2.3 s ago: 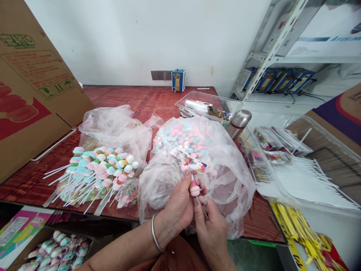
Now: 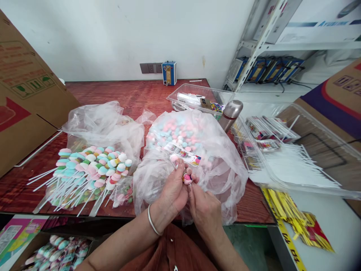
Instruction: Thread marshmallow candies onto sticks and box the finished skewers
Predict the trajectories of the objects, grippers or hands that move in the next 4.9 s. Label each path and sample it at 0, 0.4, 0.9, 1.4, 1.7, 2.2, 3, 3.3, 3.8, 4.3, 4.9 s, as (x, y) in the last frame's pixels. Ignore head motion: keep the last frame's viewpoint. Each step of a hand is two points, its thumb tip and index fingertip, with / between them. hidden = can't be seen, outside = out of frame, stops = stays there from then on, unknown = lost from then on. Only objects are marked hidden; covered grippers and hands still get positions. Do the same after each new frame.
marshmallow candy skewer: (186, 176) (182, 175) (183, 175) (184, 173) (187, 174) (186, 168) (201, 176) (198, 185) (220, 191) (230, 192) (221, 177)
clear printed candy wrapper: (180, 167) (177, 168) (180, 166) (179, 167) (184, 168) (183, 161) (199, 170) (195, 179) (227, 193) (236, 192) (226, 173)
left hand: (182, 157)/(186, 166) (178, 153)/(180, 158) (179, 154)/(183, 160) (182, 157)/(182, 160) (190, 161)/(191, 168) (194, 169)/(198, 174) (207, 187)/(213, 186) (209, 201)/(208, 201) (212, 192)/(214, 198) (211, 197)/(221, 195) (217, 185)/(217, 185)
right hand: (191, 190)/(189, 189) (195, 194)/(191, 205) (194, 190)/(190, 201) (196, 195)/(193, 192) (195, 184)/(189, 194) (195, 184)/(189, 178) (210, 191)/(204, 194) (215, 204)/(206, 211) (246, 210)/(242, 214) (233, 200)/(229, 208) (216, 186)/(213, 184)

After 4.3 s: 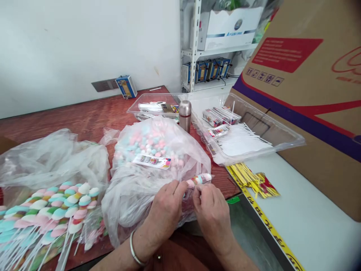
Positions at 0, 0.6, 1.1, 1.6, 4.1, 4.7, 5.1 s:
marshmallow candy skewer: (195, 181) (184, 171) (185, 173) (183, 171) hidden hidden hidden
clear printed candy wrapper: (200, 179) (187, 166) (189, 168) (186, 165) hidden hidden hidden
clear printed candy wrapper: hidden hidden hidden hidden (154, 162) (150, 162) (146, 163)
left hand: (181, 193)/(190, 187) (180, 180)/(182, 180) (177, 185)/(182, 177) (177, 182)/(184, 179) (50, 242)/(29, 235) (160, 167)/(166, 167) (150, 160)/(152, 158)
right hand: (197, 188)/(196, 196) (183, 181)/(182, 180) (183, 186)/(180, 190) (179, 184)/(178, 185) (164, 163)/(166, 158) (164, 157)/(161, 161) (158, 157)/(159, 156)

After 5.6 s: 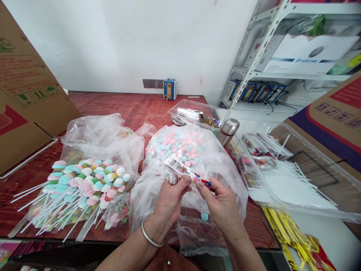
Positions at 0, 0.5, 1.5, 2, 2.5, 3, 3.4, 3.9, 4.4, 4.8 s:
clear printed candy wrapper: (182, 181) (184, 185) (180, 191) (174, 190) (166, 189) outside outside (71, 195) (122, 184) (137, 185)
marshmallow candy skewer: hidden hidden hidden hidden hidden hidden (79, 186) (121, 196) (158, 200) (166, 204)
left hand: (190, 177)/(186, 177) (185, 179)/(181, 181) (185, 187)/(182, 188) (177, 180)/(176, 187) (168, 179)/(165, 188) outside outside (60, 187)/(54, 196) (117, 177)/(119, 182) (145, 176)/(144, 178)
right hand: (198, 184)/(198, 189) (199, 188)/(203, 206) (192, 202)/(188, 198) (180, 212)/(179, 197) (178, 214)/(176, 195) (82, 212)/(80, 223) (62, 192)/(70, 202) (132, 221)/(128, 217) (183, 231)/(169, 216) (195, 234)/(186, 222)

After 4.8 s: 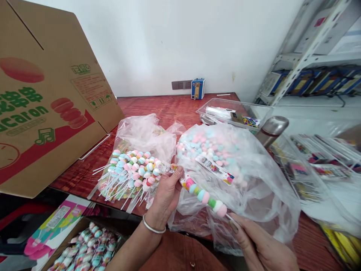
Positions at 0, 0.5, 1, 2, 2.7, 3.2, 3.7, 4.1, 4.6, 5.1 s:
clear printed candy wrapper: (177, 174) (194, 178) (199, 178) (206, 181) (207, 182) (207, 185) (210, 189) (206, 182) (209, 180) (212, 181)
marshmallow candy skewer: (204, 196) (208, 198) (213, 197) (214, 197) (214, 196) (211, 191) (213, 196) (208, 189) (212, 188) (215, 189)
left hand: (184, 167)/(181, 170) (196, 167)/(195, 168) (205, 167)/(204, 168) (206, 168)/(213, 172) (206, 168)/(210, 177) (207, 169)/(208, 170) (205, 167)/(212, 174) (206, 165)/(209, 170) (212, 170)/(217, 178) (220, 172)/(217, 178)
right hand: (235, 231)/(224, 217) (227, 221)/(216, 231) (230, 229)/(225, 226) (228, 219)/(223, 232) (230, 223)/(225, 219) (225, 210)/(220, 208) (222, 207)/(215, 218) (224, 213)/(217, 215) (223, 210)/(218, 215) (224, 205)/(219, 211)

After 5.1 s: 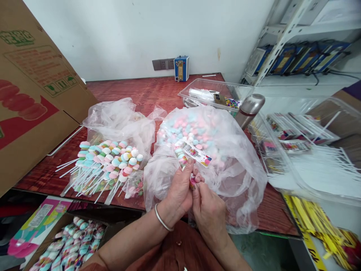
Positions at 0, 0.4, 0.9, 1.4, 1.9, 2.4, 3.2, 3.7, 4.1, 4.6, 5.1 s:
clear printed candy wrapper: (186, 166) (188, 157) (199, 162) (200, 170) (199, 165) (224, 181) (244, 183) (236, 168) (235, 171) (233, 172) (235, 167)
marshmallow candy skewer: (189, 172) (189, 162) (200, 169) (201, 176) (200, 168) (220, 181) (239, 183) (233, 172) (230, 173) (228, 175) (231, 170)
gold twist tie: hidden hidden hidden hidden hidden hidden (222, 192) (223, 182) (222, 183) (221, 184) (222, 180)
left hand: (193, 156)/(192, 162) (198, 165)/(201, 170) (210, 182)/(213, 183) (213, 197)/(216, 194) (211, 189)/(209, 192) (208, 184)/(209, 189) (218, 187)/(226, 189) (229, 183)/(227, 183) (216, 183)/(223, 176) (216, 184)/(218, 168) (223, 176)/(219, 177)
right hand: (197, 187)/(193, 193) (198, 187)/(194, 177) (206, 183)/(204, 194) (216, 194)/(208, 195) (251, 205)/(243, 208) (268, 204)/(265, 208) (227, 201)/(222, 209) (226, 186)/(223, 184) (229, 191)/(227, 197) (225, 190)/(227, 199) (224, 186)/(224, 188)

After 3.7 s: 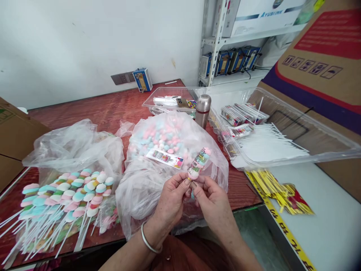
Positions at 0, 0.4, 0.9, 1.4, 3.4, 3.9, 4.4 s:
clear printed candy wrapper: (199, 163) (199, 166) (199, 167) (198, 162) (185, 196) outside hidden
marshmallow candy skewer: (196, 168) (196, 169) (196, 171) (196, 166) (185, 196) outside hidden
left hand: (193, 179)/(194, 180) (186, 182)/(192, 174) (187, 183)/(187, 167) (188, 175)/(188, 176) (197, 206)/(204, 192) outside unknown
right hand: (193, 183)/(191, 182) (197, 186)/(197, 193) (196, 186)/(198, 194) (192, 183)/(194, 185) (193, 198)/(190, 193) unknown

